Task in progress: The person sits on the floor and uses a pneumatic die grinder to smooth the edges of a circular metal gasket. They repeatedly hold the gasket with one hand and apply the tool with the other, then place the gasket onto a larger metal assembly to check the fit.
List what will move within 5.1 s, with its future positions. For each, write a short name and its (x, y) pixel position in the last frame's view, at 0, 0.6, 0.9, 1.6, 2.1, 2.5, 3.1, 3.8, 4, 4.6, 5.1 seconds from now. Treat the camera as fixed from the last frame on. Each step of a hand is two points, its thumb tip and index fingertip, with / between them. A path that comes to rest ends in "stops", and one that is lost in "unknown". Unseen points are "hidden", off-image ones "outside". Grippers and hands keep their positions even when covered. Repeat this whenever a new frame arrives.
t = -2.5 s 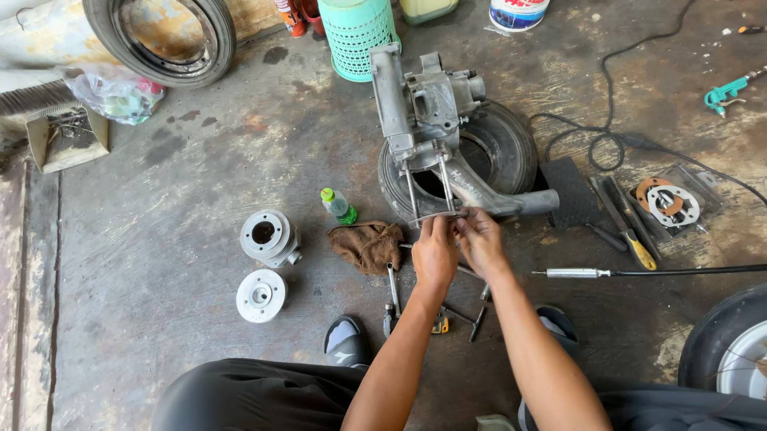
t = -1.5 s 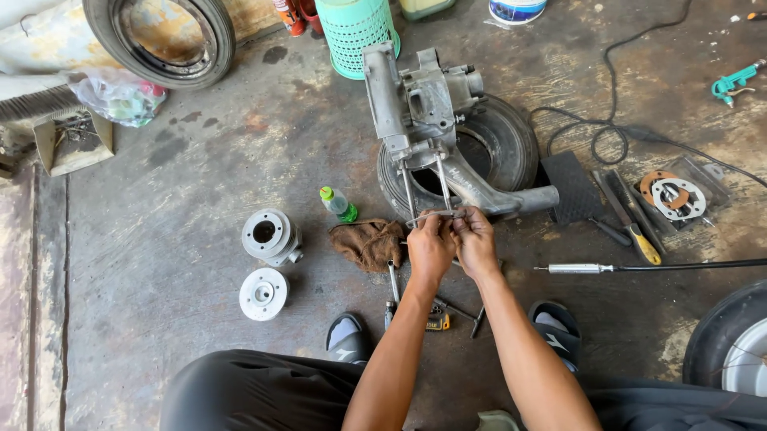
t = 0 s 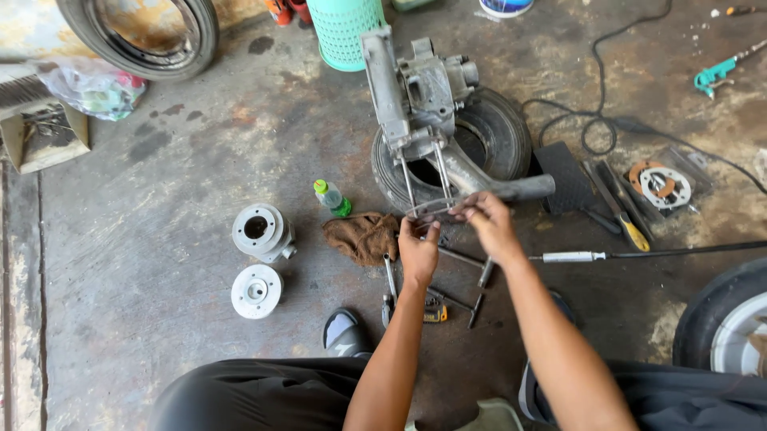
silver die grinder with black hose: (572, 256) (573, 260) (536, 272) (491, 273) (494, 263) (493, 251) (489, 245) (486, 243) stops
left hand: (435, 223)/(426, 217) (436, 238)/(437, 232) (426, 238)/(428, 235) (434, 233)/(432, 231) (425, 235)/(427, 231) (448, 229)/(443, 213) (450, 214)/(452, 206) (450, 213)/(453, 211) stops
right hand: (466, 208)/(467, 201) (565, 263)/(559, 257) (524, 277)/(529, 266) (479, 270)/(491, 260) (480, 257)/(488, 243) (479, 246)/(486, 238) (476, 242)/(482, 239) stops

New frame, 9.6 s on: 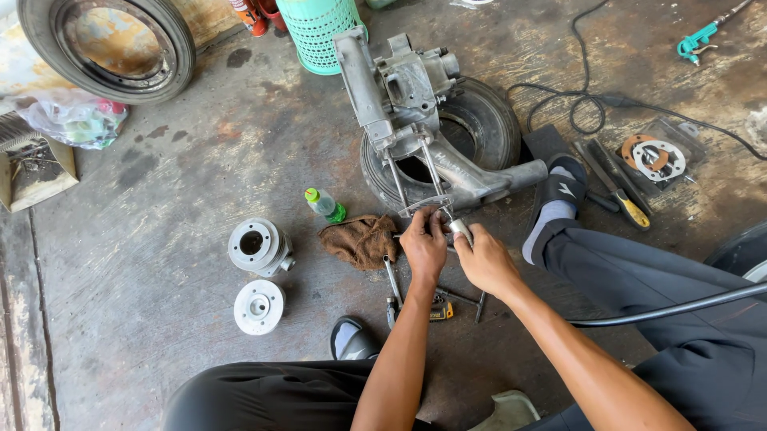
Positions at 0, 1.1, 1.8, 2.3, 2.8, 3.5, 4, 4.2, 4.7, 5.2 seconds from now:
flat metal ring gasket: (425, 204) (425, 205) (425, 205) (425, 215) (436, 205) (439, 234) (425, 261) (411, 255) (421, 251) (421, 246)
silver die grinder with black hose: (469, 242) (468, 242) (470, 244) (503, 229) (516, 212) (508, 212) (476, 218) (505, 200) (527, 238) (514, 247)
left hand: (437, 212)/(439, 211) (435, 211)/(438, 211) (437, 211)/(440, 212) (438, 217)/(441, 215) (455, 225)/(455, 224) (439, 228)/(411, 216) (426, 240)/(432, 235) (397, 229)/(402, 232) (407, 228)/(409, 219) (409, 234)/(412, 232)
right hand: (458, 238)/(465, 240) (456, 236)/(462, 241) (459, 239)/(467, 243) (487, 227)/(494, 220) (489, 211)/(499, 208) (482, 225)/(499, 233) (469, 234)/(471, 233) (494, 212)/(506, 190) (530, 252)/(518, 226) (502, 268)/(519, 228)

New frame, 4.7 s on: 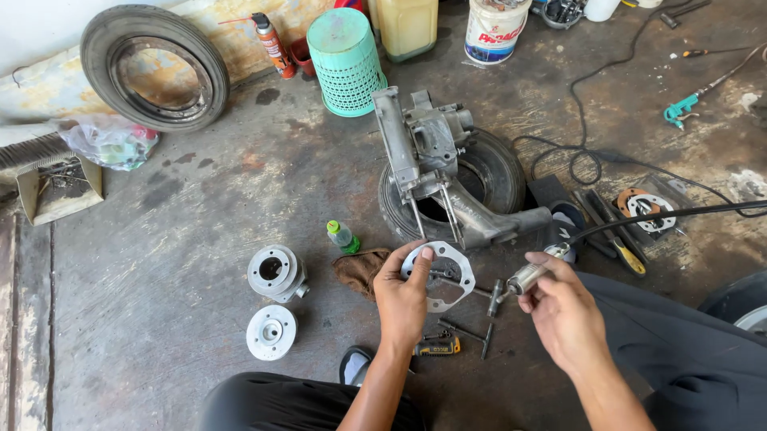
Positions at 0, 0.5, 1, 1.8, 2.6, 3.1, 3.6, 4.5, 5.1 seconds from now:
flat metal ring gasket: (439, 277) (439, 272) (403, 274) (458, 300) (448, 293) (424, 278) (426, 281) stops
silver die grinder with black hose: (537, 269) (531, 276) (506, 286) (521, 289) (527, 300) (504, 322) (501, 321) (494, 317) (493, 316)
left hand: (427, 254)/(428, 246) (429, 260)/(430, 258) (391, 259)/(394, 259) (443, 279)/(441, 281) (435, 273)/(439, 274) (423, 271)/(420, 269) (425, 275)/(420, 276) stops
right hand: (540, 283)/(529, 258) (519, 296)/(536, 259) (482, 295)/(486, 272) (500, 293)/(507, 264) (499, 300)/(515, 267) (481, 331)/(490, 294) (478, 329)/(485, 294) (474, 325)/(477, 291) (474, 324)/(475, 289)

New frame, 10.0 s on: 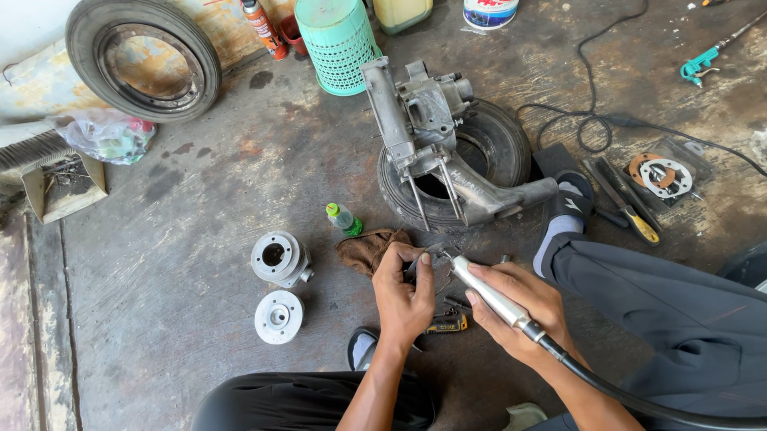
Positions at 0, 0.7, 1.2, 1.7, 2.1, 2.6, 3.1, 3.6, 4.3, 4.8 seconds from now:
silver die grinder with black hose: (490, 292) (492, 292) (491, 291) (492, 291) (492, 291) (490, 291) (490, 291) (489, 290) (498, 293) (559, 267)
left hand: (424, 258)/(422, 263) (426, 257)/(423, 264) (428, 258)/(423, 263) (428, 259)/(423, 263) (428, 258)/(423, 263) (426, 257)/(423, 263) (426, 258)/(423, 263) (426, 258)/(421, 262) (419, 251)/(415, 260) (397, 242)/(401, 246)
right hand: (471, 301)/(473, 267) (473, 301)/(474, 267) (473, 300)/(474, 266) (472, 300)/(473, 267) (472, 300)/(473, 267) (471, 299)/(473, 266) (470, 300)/(473, 267) (469, 299)/(471, 266) (474, 296)/(480, 269) (540, 263)/(540, 237)

